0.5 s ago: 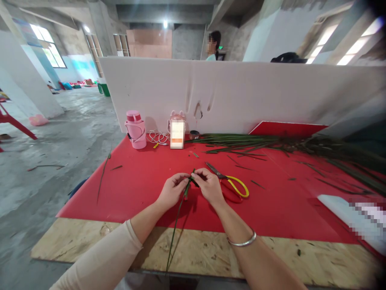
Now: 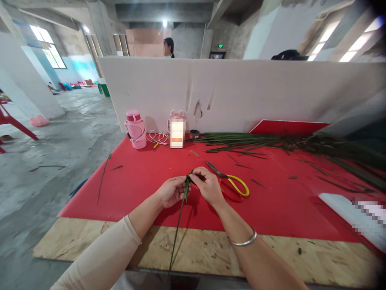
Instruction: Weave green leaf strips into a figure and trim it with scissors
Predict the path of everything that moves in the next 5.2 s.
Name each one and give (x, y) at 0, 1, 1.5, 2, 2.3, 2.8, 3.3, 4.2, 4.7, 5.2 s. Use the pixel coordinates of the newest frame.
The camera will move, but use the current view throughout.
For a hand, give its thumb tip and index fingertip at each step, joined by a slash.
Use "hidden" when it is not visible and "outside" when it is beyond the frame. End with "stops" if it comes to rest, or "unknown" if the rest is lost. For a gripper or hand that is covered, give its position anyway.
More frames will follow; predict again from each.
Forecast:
woven green leaf figure: (188, 180) (189, 176) (188, 177) (188, 178) (189, 179) (190, 180) (190, 183) (184, 171) stops
left hand: (186, 178)/(187, 180) (188, 177)/(188, 177) (187, 176)/(187, 178) (187, 175)/(186, 179) (188, 177)/(188, 181) (189, 179)/(191, 182) (192, 183)/(193, 185) (183, 171)/(183, 173) (184, 173)/(185, 172) (185, 175)/(186, 174)
right hand: (191, 175)/(192, 177) (188, 180)/(188, 185) (186, 183)/(184, 182) (196, 177)/(196, 166) (195, 182)/(192, 169) (190, 180)/(191, 173) (192, 184)/(193, 173) (192, 193)/(185, 166) (194, 182)/(187, 166) (193, 176)/(187, 166)

